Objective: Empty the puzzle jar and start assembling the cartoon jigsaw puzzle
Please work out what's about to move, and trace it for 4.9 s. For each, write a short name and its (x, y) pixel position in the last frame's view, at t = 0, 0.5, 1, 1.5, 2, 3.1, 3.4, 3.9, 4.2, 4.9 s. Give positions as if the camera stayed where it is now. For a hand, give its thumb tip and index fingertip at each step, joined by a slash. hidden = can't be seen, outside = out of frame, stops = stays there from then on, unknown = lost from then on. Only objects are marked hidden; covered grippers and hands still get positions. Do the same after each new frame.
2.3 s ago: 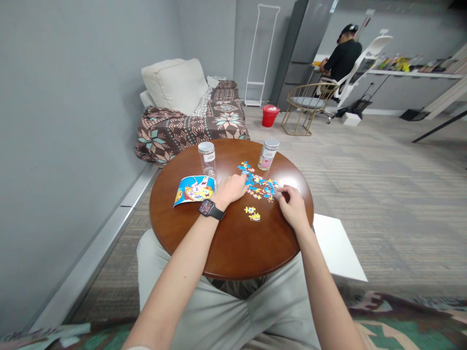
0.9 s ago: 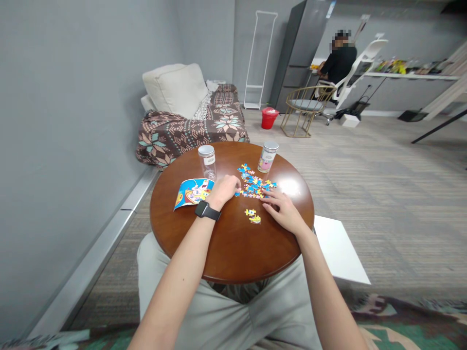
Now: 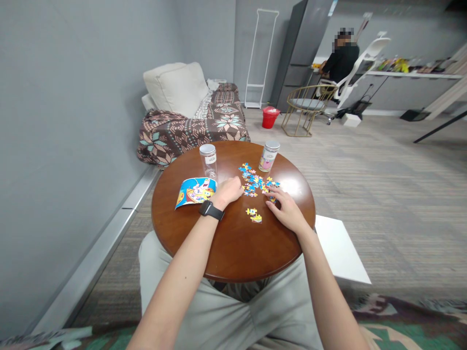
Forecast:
pink and yellow puzzle piece: hidden (255, 188) (260, 192) (262, 194) (262, 195) (261, 196) (261, 196) (262, 197) (262, 197) (264, 202)
left hand: (240, 188)/(239, 190) (256, 190)/(254, 189) (264, 193)/(255, 189) (268, 198)/(256, 192) (267, 198)/(256, 191) (265, 192)/(259, 193) (267, 195)/(260, 193) (263, 200)/(260, 194) (264, 200)/(260, 193) (264, 208)/(261, 200)

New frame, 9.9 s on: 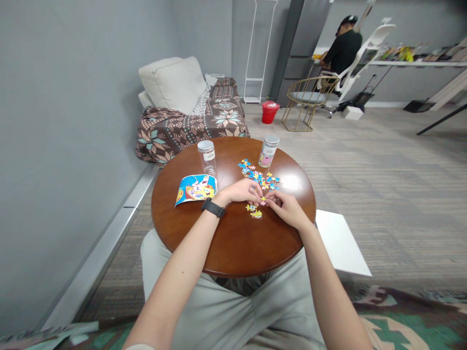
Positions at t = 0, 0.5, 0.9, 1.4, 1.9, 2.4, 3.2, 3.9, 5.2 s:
pink and yellow puzzle piece: (263, 200) (263, 201) (248, 197) (251, 201) (250, 202) (243, 203) (242, 199) stops
left hand: (264, 205)/(261, 199) (266, 202)/(261, 195) (248, 196)/(248, 191) (250, 201)/(249, 195) (250, 201)/(249, 194) (242, 201)/(244, 195) (248, 185)/(246, 187) (251, 193)/(245, 190) (245, 180)/(245, 181)
right hand: (266, 200)/(264, 201) (266, 201)/(264, 201) (267, 200)/(263, 201) (267, 201)/(264, 201) (266, 200)/(264, 202) (267, 200)/(264, 201) (279, 190)/(276, 191) (272, 195)/(265, 196) (276, 190)/(272, 185)

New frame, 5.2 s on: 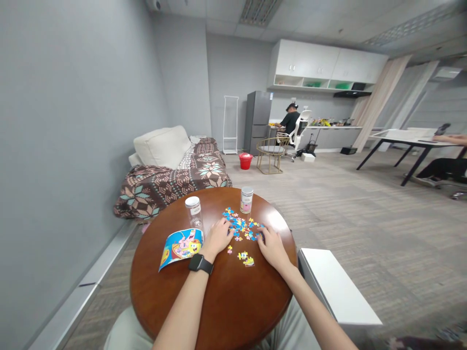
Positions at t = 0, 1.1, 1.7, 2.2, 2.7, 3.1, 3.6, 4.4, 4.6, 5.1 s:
yellow and white puzzle piece: hidden (259, 222) (247, 224) (247, 228) (246, 230) (247, 234) (246, 239) (246, 239) (243, 248) (244, 255)
left hand: (232, 228)/(232, 229) (232, 229)/(231, 229) (246, 228)/(244, 231) (248, 231)/(246, 233) (247, 230)/(245, 235) (249, 235)/(245, 238) (246, 241)/(245, 244) (245, 239)/(244, 243) (242, 247)/(241, 251) (238, 255)/(239, 259)
right hand: (260, 235)/(257, 230) (258, 224)/(258, 225) (249, 227)/(248, 228) (248, 231)/(250, 231) (249, 234)/(249, 229) (248, 237)/(245, 230) (251, 236)/(246, 238) (255, 241)/(247, 238) (258, 245)/(250, 243) (258, 248)/(253, 252)

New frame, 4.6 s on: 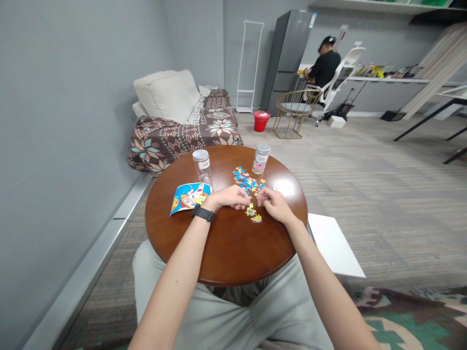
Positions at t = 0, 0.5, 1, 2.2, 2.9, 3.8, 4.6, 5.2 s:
left hand: (249, 205)/(248, 208) (245, 211)/(245, 215) (246, 212)/(246, 215) (250, 216)/(247, 218) (248, 215)/(244, 214) (251, 224)/(244, 215) (254, 218)/(244, 211) (254, 217)/(245, 210)
right hand: (266, 204)/(259, 202) (266, 207)/(260, 210) (263, 208)/(259, 211) (254, 212)/(255, 215) stops

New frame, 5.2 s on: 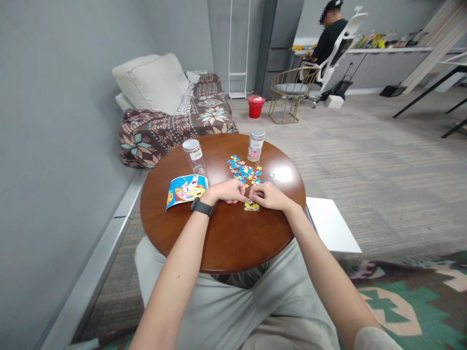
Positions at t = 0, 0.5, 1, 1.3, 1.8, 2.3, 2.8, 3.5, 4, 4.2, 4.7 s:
left hand: (251, 205)/(242, 199) (245, 207)/(246, 202) (247, 209)/(248, 203) (247, 190)/(247, 190) (247, 181)/(250, 179) (248, 182)/(247, 176) (249, 184)/(247, 181) (229, 178)/(237, 176) (233, 176)/(231, 177) (237, 189)/(235, 175) (239, 182)/(234, 173)
right hand: (250, 198)/(253, 202) (255, 188)/(256, 192) (255, 187)/(256, 191) (256, 186)/(256, 191) (258, 182)/(254, 178) (254, 184)/(251, 182) (261, 182)/(256, 182) (269, 181)/(263, 179) (272, 183)/(267, 184) (273, 182)/(269, 182) (278, 177)/(274, 178)

